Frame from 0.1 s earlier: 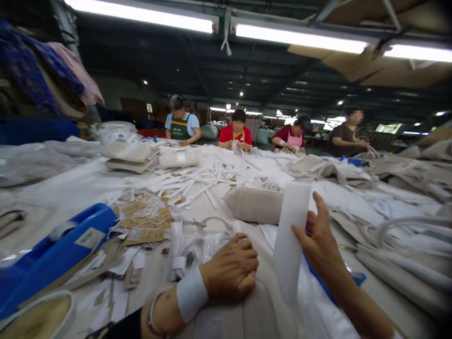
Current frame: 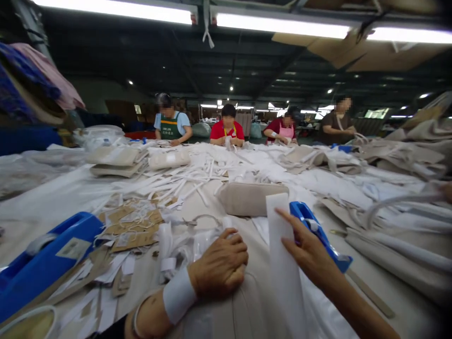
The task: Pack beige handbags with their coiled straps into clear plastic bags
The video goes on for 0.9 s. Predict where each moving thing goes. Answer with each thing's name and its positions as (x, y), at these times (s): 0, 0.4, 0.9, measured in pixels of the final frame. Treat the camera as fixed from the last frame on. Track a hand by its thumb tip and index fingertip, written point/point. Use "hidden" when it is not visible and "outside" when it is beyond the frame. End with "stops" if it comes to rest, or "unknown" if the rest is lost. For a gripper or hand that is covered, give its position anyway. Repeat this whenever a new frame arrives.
white foam wrapping strip: (284, 259) (280, 299) (280, 299)
right hand: (284, 237)/(280, 211) (281, 291)/(255, 249) (251, 285)/(239, 255)

